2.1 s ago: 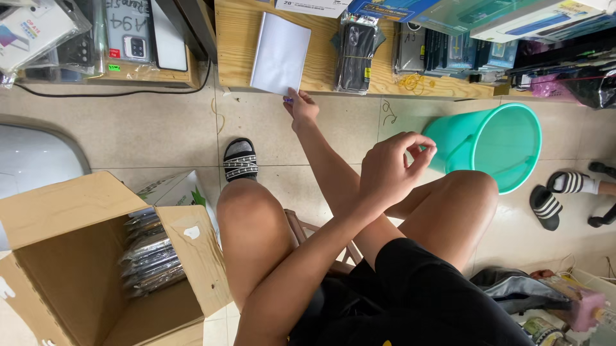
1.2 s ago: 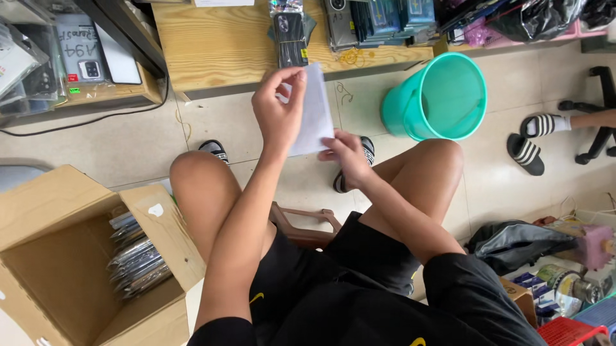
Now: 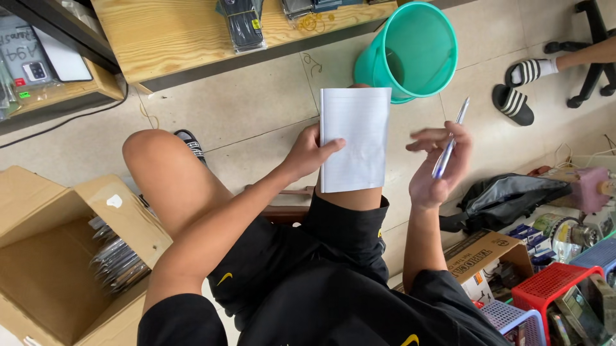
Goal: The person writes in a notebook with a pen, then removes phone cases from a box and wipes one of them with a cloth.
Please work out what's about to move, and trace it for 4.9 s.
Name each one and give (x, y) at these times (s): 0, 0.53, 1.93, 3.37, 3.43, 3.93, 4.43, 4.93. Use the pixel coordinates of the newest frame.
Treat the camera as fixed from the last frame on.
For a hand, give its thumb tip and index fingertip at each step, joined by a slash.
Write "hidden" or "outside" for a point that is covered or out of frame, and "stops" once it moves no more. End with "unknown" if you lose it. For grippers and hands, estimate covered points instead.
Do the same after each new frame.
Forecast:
white lined notebook: (353, 139) (353, 146) (354, 157) stops
blue and clear ballpoint pen: (450, 139) (387, 118) (385, 118) (388, 114) (399, 114) (381, 127) (378, 137) (376, 139)
left hand: (348, 138)/(338, 140) (348, 141)/(338, 148) (344, 141)/(333, 152) (341, 129)/(327, 146) (341, 130)/(327, 146) (343, 128)/(332, 144) (343, 130)/(329, 145) (337, 130)/(328, 147)
right hand: (431, 183)/(445, 129) (379, 112)/(371, 110) (359, 107)/(359, 101) (384, 96)/(380, 110) (385, 97)/(388, 99) (367, 110)/(348, 122) (342, 124)/(348, 125) (343, 126)/(346, 128)

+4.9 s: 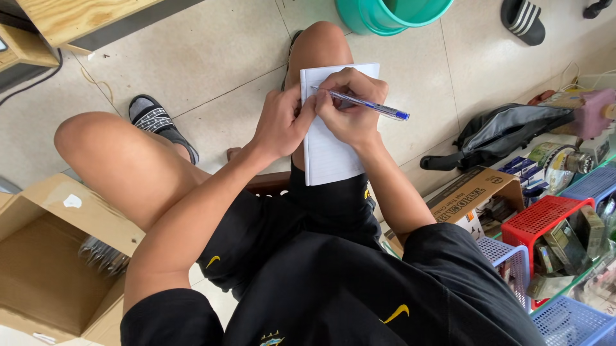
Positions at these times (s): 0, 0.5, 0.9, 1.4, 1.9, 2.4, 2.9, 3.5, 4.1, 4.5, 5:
right hand: (320, 89)/(324, 91) (321, 89)/(323, 91) (323, 90)/(326, 92) (322, 90)/(326, 92) (325, 88)/(327, 94) (325, 88)/(327, 93) (327, 90)/(331, 91) (331, 92)/(332, 96) (331, 91)/(333, 94) (332, 91)/(334, 95) (346, 73)/(335, 57)

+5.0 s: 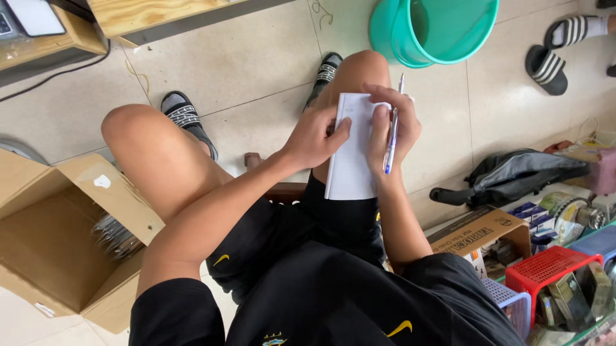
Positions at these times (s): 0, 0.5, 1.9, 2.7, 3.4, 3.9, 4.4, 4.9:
white lined notebook: (364, 146) (362, 132) (359, 133) stops
blue and clear ballpoint pen: (395, 124) (385, 113) (390, 125) (382, 131) stops
left hand: (349, 116)/(338, 134) (349, 103)/(336, 125) (348, 111)/(327, 127) (341, 114)/(324, 130) stops
right hand: (383, 104)/(373, 87) (372, 95)/(364, 83) (350, 104)/(354, 104) (347, 107)/(352, 111) (349, 106)/(353, 111) (353, 105)/(357, 111) stops

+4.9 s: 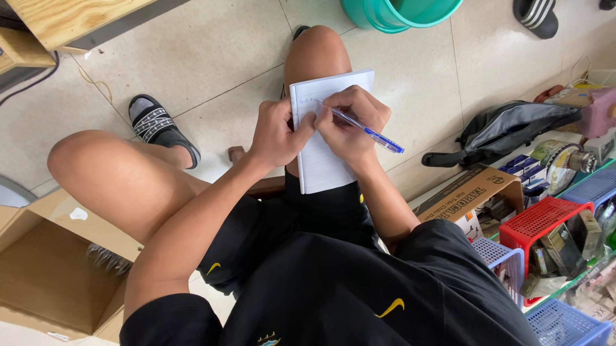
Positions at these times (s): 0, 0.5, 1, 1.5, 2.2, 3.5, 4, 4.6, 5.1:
blue and clear ballpoint pen: (360, 126) (372, 122) (365, 122) (367, 121) (370, 118) (355, 115) (361, 124) stops
left hand: (315, 111)/(298, 129) (314, 113)/(297, 131) (314, 113)/(293, 130) (315, 111)/(295, 128) (312, 111)/(295, 130) (310, 111)/(299, 122) (311, 112)/(299, 122) (309, 114)/(302, 120) (307, 115)/(304, 118)
right hand: (323, 103)/(328, 109) (331, 101)/(336, 105) (323, 102)/(329, 105) (327, 100)/(331, 104) (331, 98)/(334, 102) (314, 99)/(319, 92) (321, 105)/(326, 109) stops

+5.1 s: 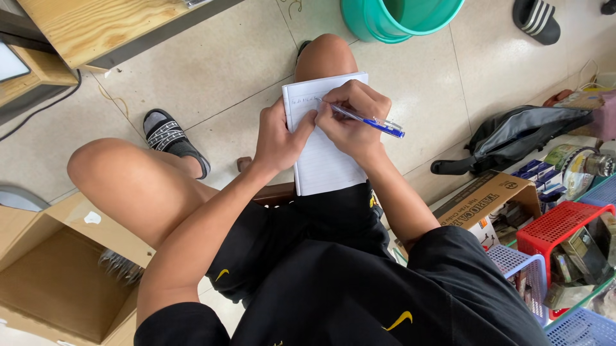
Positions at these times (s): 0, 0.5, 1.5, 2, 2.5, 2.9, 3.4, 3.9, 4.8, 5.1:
blue and clear ballpoint pen: (361, 118) (362, 118) (364, 118) (367, 117) (365, 117) (381, 103) (372, 125) (366, 125) (376, 119) (373, 122)
right hand: (323, 100)/(328, 106) (326, 101)/(330, 106) (329, 100)/(331, 103) (330, 99)/(332, 103) (328, 101)/(331, 106) (344, 86)/(345, 86) (330, 101)/(335, 104) (328, 101)/(331, 105) (341, 98)/(341, 100) (338, 101)/(342, 104)

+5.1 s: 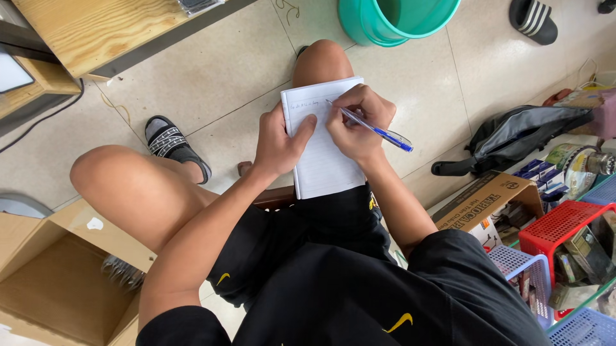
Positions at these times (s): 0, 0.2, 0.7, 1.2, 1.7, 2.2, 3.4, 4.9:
white lined notebook: (327, 137) (327, 138) (327, 138) (327, 138) (327, 138) (327, 138) (327, 138) (205, 82)
blue and clear ballpoint pen: (370, 125) (366, 126) (366, 128) (364, 128) (366, 128) (367, 128) (372, 125) (309, 87)
left hand: (312, 114)/(303, 122) (313, 114)/(303, 122) (312, 115)/(302, 122) (311, 115)/(302, 123) (312, 113)/(301, 122) (312, 115)/(302, 122) (312, 115)/(302, 123) (165, 61)/(171, 59)
right hand: (335, 105)/(339, 108) (332, 108)/(335, 108) (330, 106)/(333, 109) (330, 105)/(332, 110) (332, 105)/(333, 109) (332, 106)/(335, 109) (338, 105)/(339, 106) (290, 73)/(279, 63)

